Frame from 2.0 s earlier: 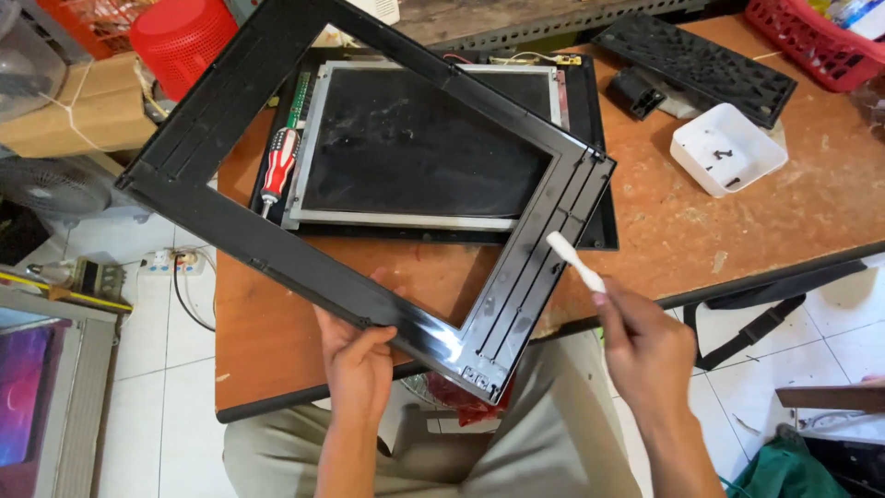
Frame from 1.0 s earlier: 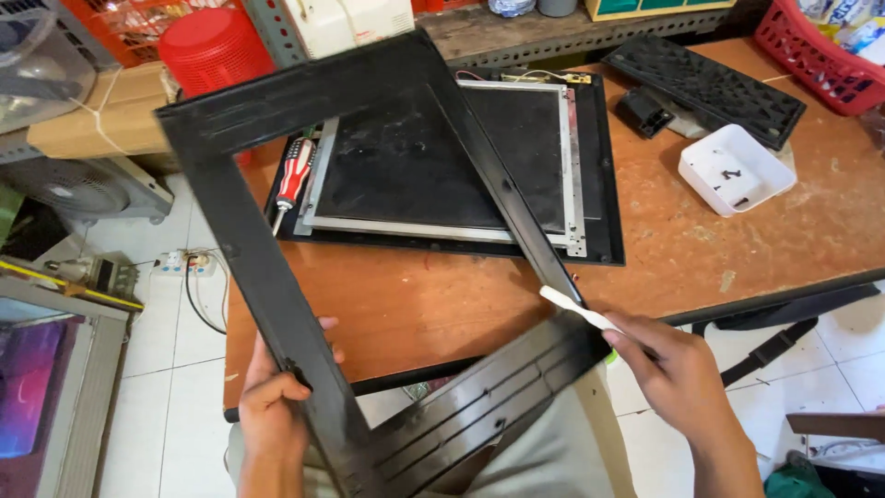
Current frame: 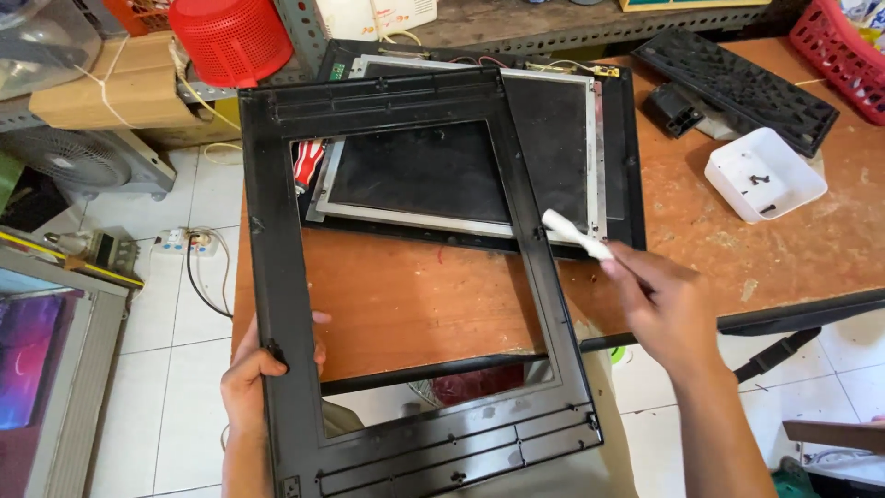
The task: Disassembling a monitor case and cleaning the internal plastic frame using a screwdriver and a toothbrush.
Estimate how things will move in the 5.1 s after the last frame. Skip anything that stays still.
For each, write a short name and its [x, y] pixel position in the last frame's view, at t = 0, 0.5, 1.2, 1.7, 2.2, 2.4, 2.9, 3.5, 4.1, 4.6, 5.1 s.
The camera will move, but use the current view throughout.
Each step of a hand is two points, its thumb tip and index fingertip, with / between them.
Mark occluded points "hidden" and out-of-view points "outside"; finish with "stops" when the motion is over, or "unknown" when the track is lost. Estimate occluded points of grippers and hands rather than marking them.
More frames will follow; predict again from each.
black plastic monitor bezel: [415, 277] [421, 283] [420, 281] [406, 269] [394, 270] [386, 266] [396, 264] [357, 247] [366, 247] [367, 241] [365, 229]
white toothbrush: [589, 245] [598, 322] [581, 290] [575, 323] [537, 258] [529, 248] [585, 396] [557, 392] [606, 351] [602, 340] [588, 330]
left hand: [283, 364]/[303, 303] [283, 365]/[304, 306] [284, 362]/[309, 317] [284, 366]/[304, 309] [284, 369]/[306, 304] [284, 365]/[301, 304] [285, 367]/[304, 302] [275, 363]/[277, 302] [278, 365]/[284, 307] [287, 361]/[287, 309] [306, 315]/[283, 293]
right hand: [609, 268]/[604, 243] [619, 333]/[604, 322] [595, 301]/[588, 289] [587, 353]/[591, 346] [546, 284]/[546, 288] [540, 270]/[541, 281] [610, 411]/[610, 417] [576, 423]/[573, 415] [625, 375]/[621, 392] [616, 355]/[625, 389] [604, 353]/[596, 368]

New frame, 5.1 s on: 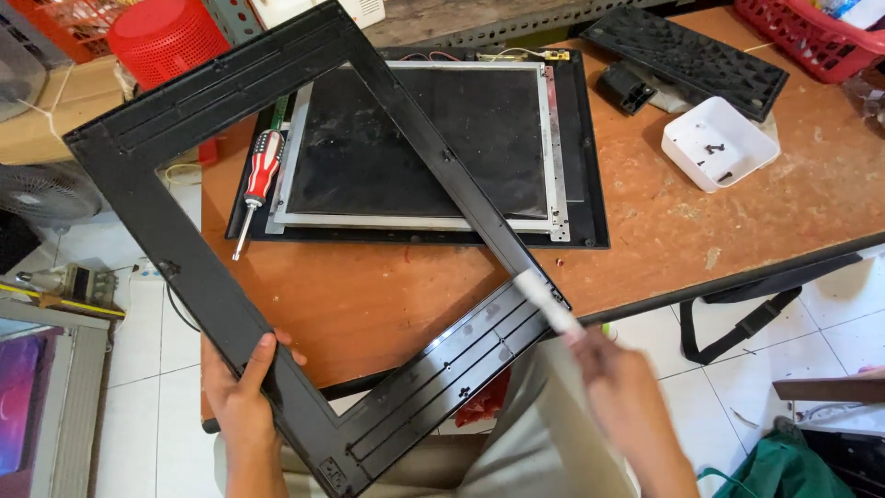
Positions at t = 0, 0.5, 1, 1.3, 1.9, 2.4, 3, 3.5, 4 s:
black plastic monitor bezel: [324, 238] [320, 238] [329, 239] [320, 238] [323, 237] [321, 244] [321, 244] [333, 249] [344, 250]
white toothbrush: [557, 315] [459, 396] [442, 433] [548, 331] [573, 296] [601, 283] [567, 269] [619, 257] [575, 243]
right hand: [574, 337]/[569, 353] [513, 379]/[509, 397] [453, 447]/[466, 455] [560, 348]/[571, 389] [587, 310]/[582, 324] [613, 296]/[614, 332] [582, 276]/[618, 322] [618, 276]/[631, 322] [594, 269]/[595, 259]

